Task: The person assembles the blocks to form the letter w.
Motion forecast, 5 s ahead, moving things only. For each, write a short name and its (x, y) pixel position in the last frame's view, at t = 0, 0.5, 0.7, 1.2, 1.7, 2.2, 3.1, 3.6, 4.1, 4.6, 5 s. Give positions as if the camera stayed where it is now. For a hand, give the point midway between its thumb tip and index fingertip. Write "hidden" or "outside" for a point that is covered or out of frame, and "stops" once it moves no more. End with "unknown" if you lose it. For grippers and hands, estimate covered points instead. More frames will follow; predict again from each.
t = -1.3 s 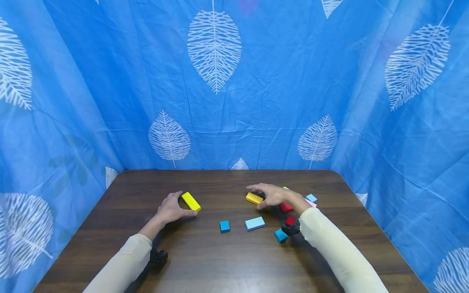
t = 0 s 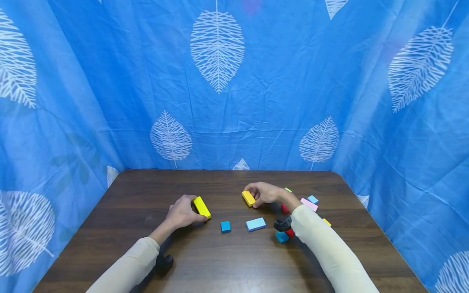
long bright yellow block: (202, 208) (205, 213) (206, 214) (207, 215) (207, 216) (207, 216) (209, 215) stops
short golden yellow block: (248, 198) (237, 196) (232, 194) (217, 193) (207, 196) (206, 196) (203, 198) (202, 199) (202, 199) (206, 198) (206, 198)
left hand: (201, 209) (205, 215) (205, 216) (207, 218) (207, 218) (208, 218) (208, 219) (211, 218) (210, 218) (207, 203) (209, 205)
right hand: (250, 200) (240, 198) (233, 197) (219, 195) (209, 198) (208, 195) (205, 196) (205, 197) (204, 197) (210, 191) (221, 198)

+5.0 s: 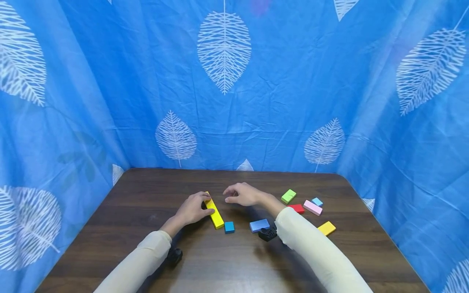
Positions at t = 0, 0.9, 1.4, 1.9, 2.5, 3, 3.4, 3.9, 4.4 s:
right hand: (225, 198) (231, 229) (230, 232) (229, 232) (228, 231) (242, 222) (249, 222) (256, 228) (252, 228)

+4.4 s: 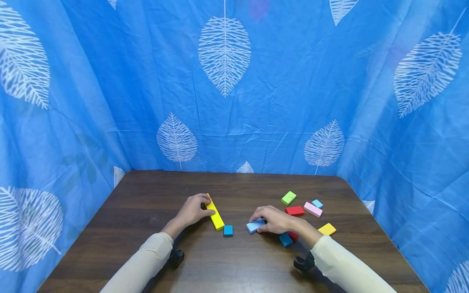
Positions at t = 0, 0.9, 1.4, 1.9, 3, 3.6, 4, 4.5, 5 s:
light blue rectangular block: (256, 225) (242, 218) stops
right hand: (253, 229) (240, 221) (236, 216) (239, 218) (238, 219) (238, 217) (244, 211) (262, 199) (277, 194)

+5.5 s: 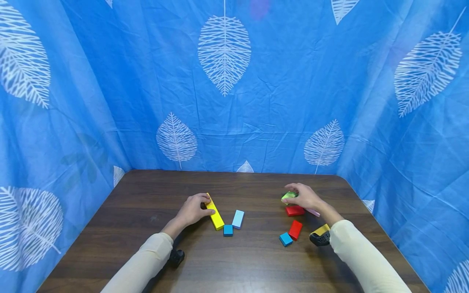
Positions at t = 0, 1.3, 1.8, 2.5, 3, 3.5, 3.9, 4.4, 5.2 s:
lime green block: (288, 196) (280, 195) (268, 196) (252, 198) (243, 201) stops
right hand: (286, 195) (282, 196) (270, 197) (253, 200) (244, 203) (244, 201) (243, 203) (243, 203) (257, 201)

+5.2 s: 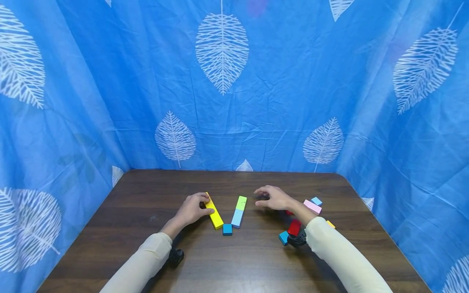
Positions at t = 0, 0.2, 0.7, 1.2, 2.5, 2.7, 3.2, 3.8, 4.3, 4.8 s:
teal square block: (284, 237) (284, 237) (284, 237) (284, 237) (279, 230) (276, 224) (266, 208) (259, 200) (255, 197) (250, 195)
left hand: (213, 206) (213, 206) (213, 206) (213, 206) (213, 207) (213, 207) (231, 207) (243, 211) stops
right hand: (257, 199) (263, 201) (272, 207) (280, 220) (279, 234) (276, 228) (267, 210) (259, 202) (255, 198) (250, 196)

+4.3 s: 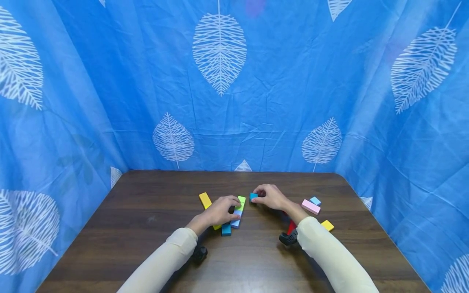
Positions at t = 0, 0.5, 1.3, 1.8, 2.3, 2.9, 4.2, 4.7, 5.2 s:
red rectangular block: (294, 209) (294, 209) (294, 209) (294, 209) (294, 209) (294, 209) (290, 207) (282, 207) (266, 204)
right hand: (254, 198) (249, 196) (248, 196) (248, 196) (251, 195) (264, 197) (290, 211) (278, 209) (263, 205)

